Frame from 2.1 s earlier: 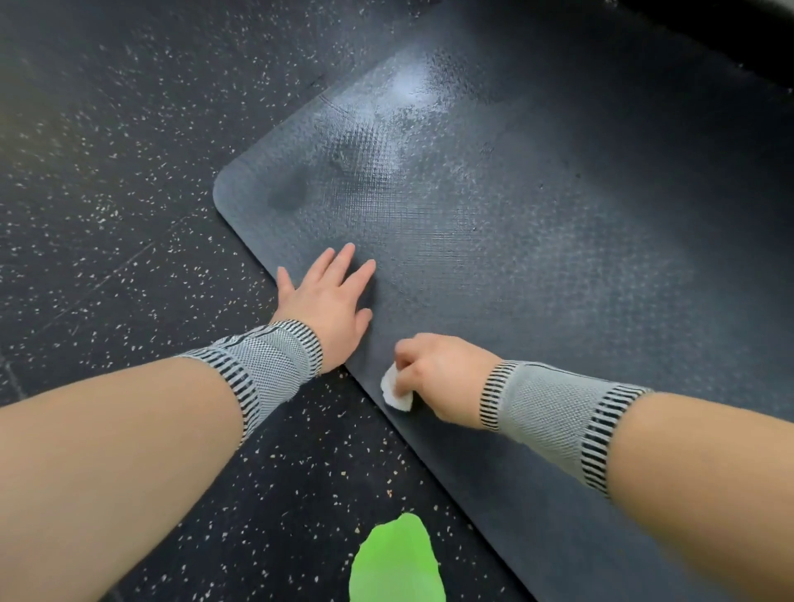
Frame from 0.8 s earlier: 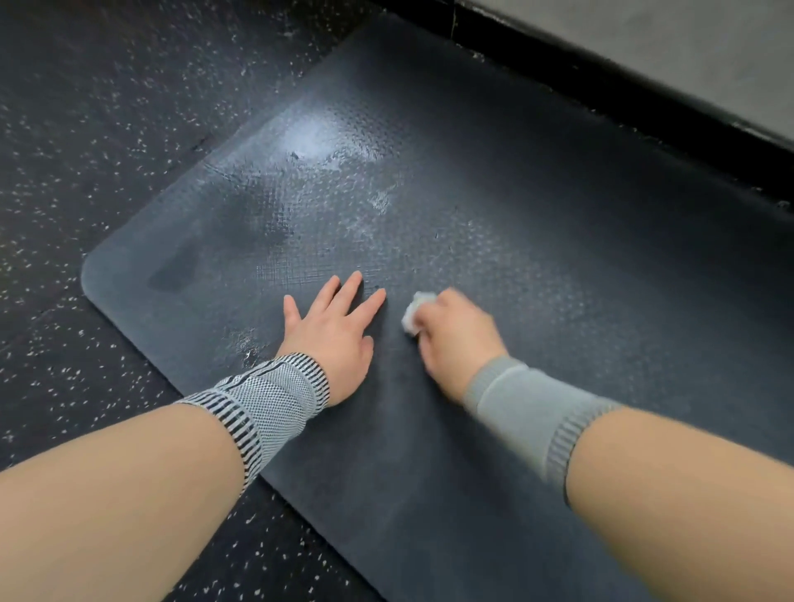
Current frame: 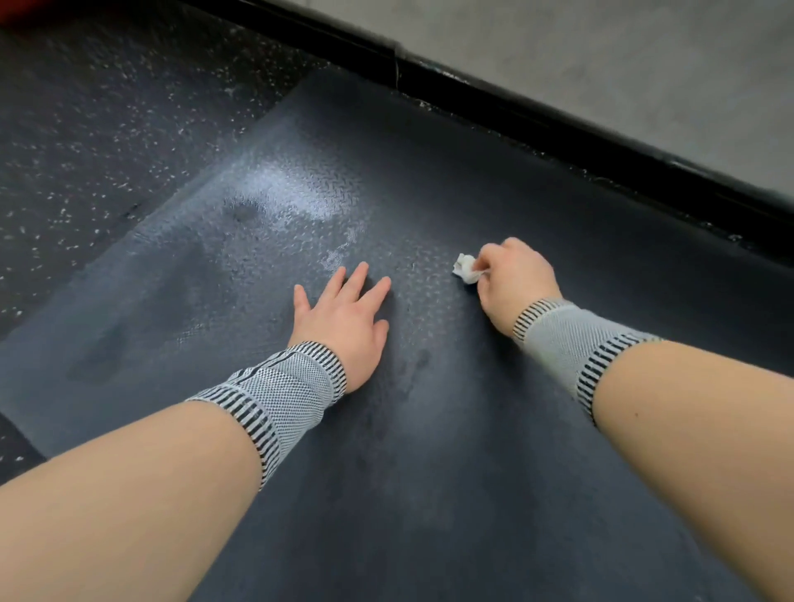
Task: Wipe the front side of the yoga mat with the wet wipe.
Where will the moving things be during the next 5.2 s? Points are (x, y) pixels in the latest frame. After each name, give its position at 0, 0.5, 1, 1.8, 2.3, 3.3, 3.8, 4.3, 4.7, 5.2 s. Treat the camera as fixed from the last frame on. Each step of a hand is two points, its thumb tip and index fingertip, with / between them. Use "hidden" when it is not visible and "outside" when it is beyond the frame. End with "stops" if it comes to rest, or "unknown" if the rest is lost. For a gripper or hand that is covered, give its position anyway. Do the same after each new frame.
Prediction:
white wet wipe: (466, 268) (518, 203) (520, 161) (501, 160) (475, 213) (468, 276) (451, 277) (380, 333) (381, 321) (265, 455)
left hand: (382, 313)/(383, 268) (410, 285)/(407, 243) (415, 283)/(410, 245) (415, 284)/(409, 246) (404, 286)/(406, 245) (402, 292)/(403, 248) (368, 329)/(361, 281) (343, 349)/(343, 302) (302, 368)/(312, 320) (230, 421)/(235, 362)
right hand: (481, 269)/(475, 269) (534, 204)/(535, 195) (536, 166)/(538, 157) (516, 163)/(514, 160) (487, 223)/(472, 222) (482, 275)/(468, 266) (461, 273)/(450, 265) (392, 349)/(381, 344) (391, 336)/(380, 325) (273, 468)/(266, 454)

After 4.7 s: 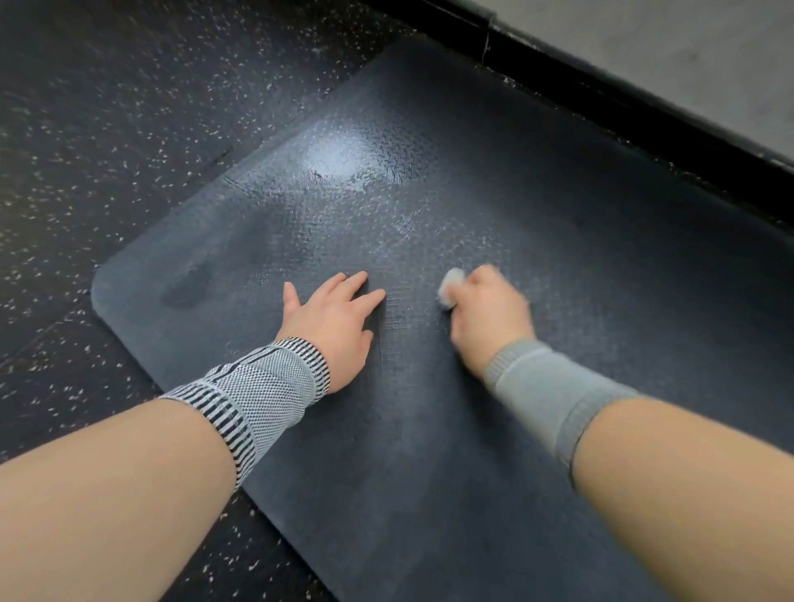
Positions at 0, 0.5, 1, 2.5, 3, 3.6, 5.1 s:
white wet wipe: (449, 288) (333, 395) (255, 464) (412, 278) (437, 259) (570, 134) (572, 179)
left hand: (370, 322)/(381, 279) (301, 360)/(308, 309) (265, 377)/(258, 331) (340, 322)/(351, 273) (406, 272)/(420, 227) (479, 215)/(469, 157) (467, 229)/(466, 156)
right hand: (459, 303)/(447, 292) (341, 407)/(332, 395) (267, 466)/(260, 458) (414, 292)/(411, 284) (447, 276)/(435, 265) (585, 138)/(588, 125) (573, 179)/(575, 177)

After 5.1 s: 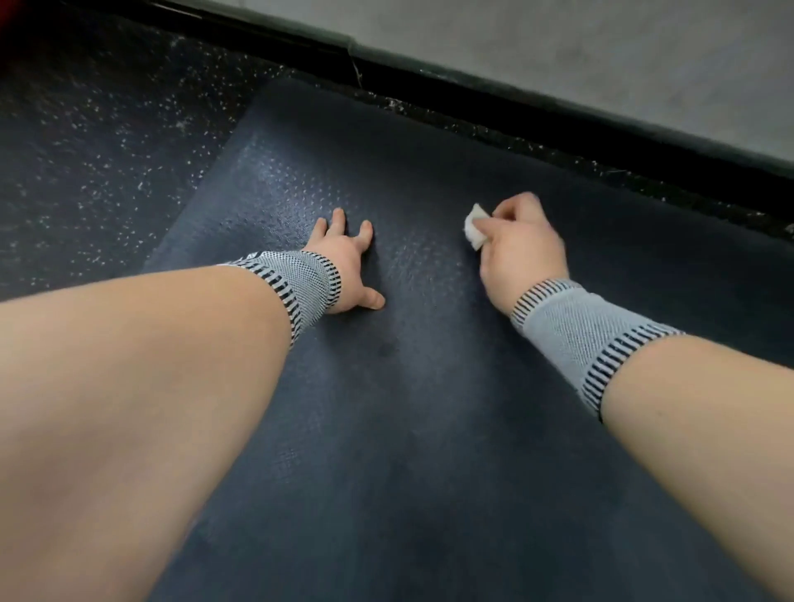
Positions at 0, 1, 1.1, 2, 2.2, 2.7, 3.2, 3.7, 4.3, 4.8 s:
white wet wipe: (476, 227) (413, 306) (378, 339) (250, 403) (223, 403) (232, 452) (282, 407) (258, 394) (252, 393) (285, 425)
left hand: (382, 302)/(364, 214) (389, 297)/(371, 211) (392, 300)/(374, 212) (260, 386)/(244, 391) (245, 363)/(217, 387) (223, 466)/(240, 439) (248, 352)/(284, 371) (243, 338)/(287, 354) (237, 319)/(265, 339) (237, 292)/(247, 309)
right hand: (477, 229)/(480, 224) (425, 317)/(414, 308) (388, 353)/(379, 342) (271, 388)/(262, 410) (251, 393)/(244, 455) (251, 385)/(249, 406) (314, 429)/(339, 405) (224, 422)/(336, 365) (257, 444)/(274, 403) (310, 434)/(299, 416)

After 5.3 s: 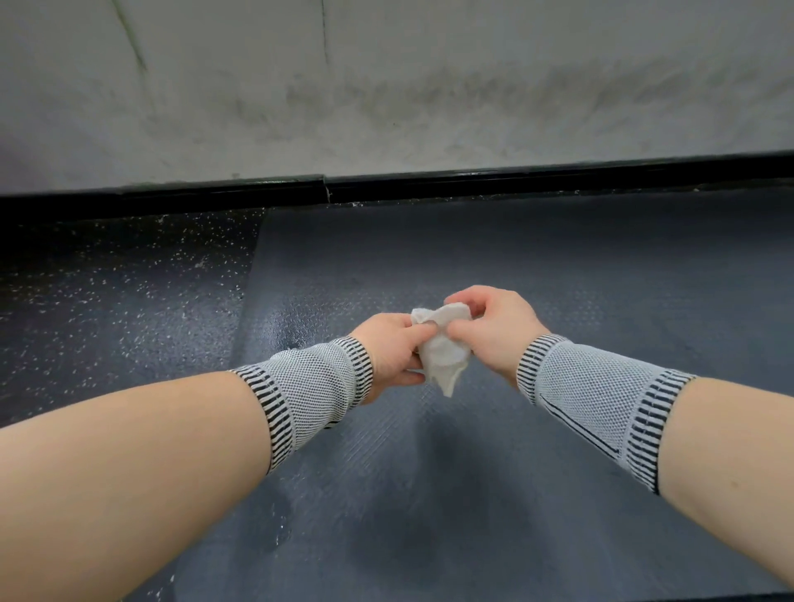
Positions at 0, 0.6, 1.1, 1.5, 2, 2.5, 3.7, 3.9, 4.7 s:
white wet wipe: (443, 346) (424, 341) (409, 329) (402, 324) (386, 341) (395, 273) (378, 219) (411, 210) (405, 217)
left hand: (435, 323)/(448, 330) (418, 349)/(426, 341) (408, 330)/(419, 323) (404, 336)/(420, 324) (394, 346)/(401, 337) (390, 276)/(399, 278) (377, 320)/(363, 266) stops
right hand: (446, 328)/(437, 310) (444, 325)/(448, 313) (432, 326)/(423, 298) (404, 331)/(422, 345) (392, 344)/(385, 335) (400, 269)/(398, 270) (389, 217)/(385, 213) (418, 213)/(420, 209) (413, 218)/(410, 212)

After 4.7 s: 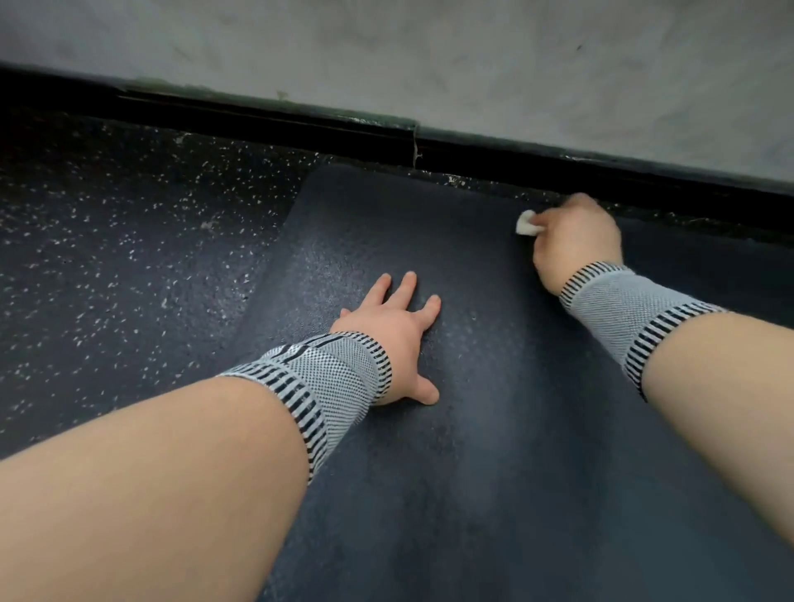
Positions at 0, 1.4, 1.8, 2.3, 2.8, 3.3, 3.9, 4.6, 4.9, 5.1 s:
white wet wipe: (528, 223) (527, 273) (529, 298) (535, 316) (464, 336) (411, 390) (451, 435) (428, 439) (507, 449) (386, 476)
left hand: (433, 395)/(437, 290) (436, 392)/(419, 283) (439, 389)/(412, 297) (414, 429)/(406, 303) (419, 427)/(401, 342) (392, 451)/(387, 359) (380, 476)/(382, 365) (381, 476)/(367, 389) (342, 547)/(354, 435) (342, 548)/(356, 432)
right hand: (543, 230)/(539, 215) (546, 276)/(541, 267) (553, 303)/(544, 290) (555, 325)/(552, 315) (480, 349)/(474, 339) (426, 403)/(410, 389) (474, 442)/(458, 420) (447, 448)/(443, 427) (535, 460)/(528, 439) (398, 479)/(398, 455)

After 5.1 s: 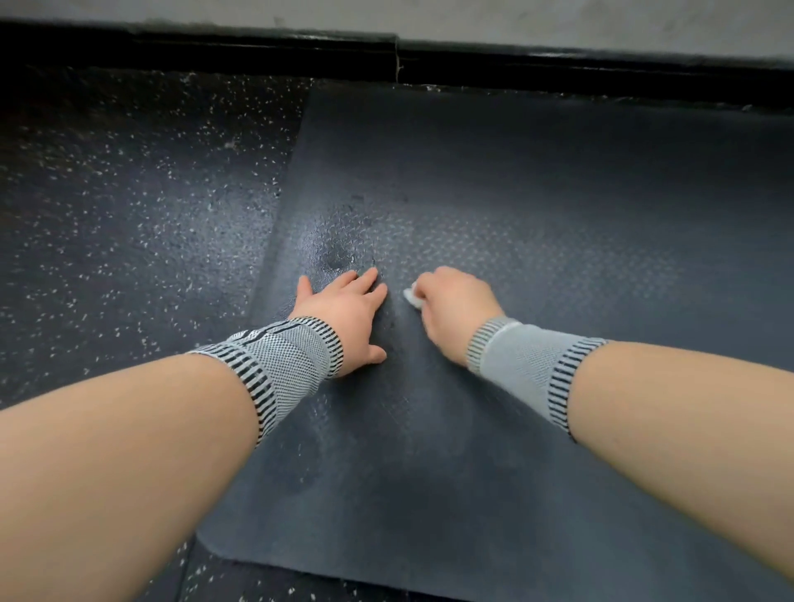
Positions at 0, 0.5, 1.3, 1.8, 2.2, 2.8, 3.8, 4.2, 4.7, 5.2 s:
white wet wipe: (412, 297) (374, 346) (417, 359) (399, 454) (414, 521) (406, 564) (361, 557) (360, 523) (404, 474) (491, 526)
left hand: (387, 349)/(384, 277) (386, 355)/(376, 292) (379, 400)/(372, 319) (378, 413)/(376, 333) (361, 454)/(361, 362) (324, 489)/(331, 393) (333, 454)/(349, 379) (347, 479)/(367, 401) (382, 469)/(410, 396) (438, 523)/(465, 421)
right hand: (422, 293)/(418, 285) (388, 352)/(382, 340) (425, 359)/(423, 349) (409, 459)/(399, 448) (431, 526)/(414, 512) (425, 540)/(404, 541) (379, 557)/(368, 548) (384, 532)/(369, 535) (425, 479)/(409, 476) (511, 536)/(495, 518)

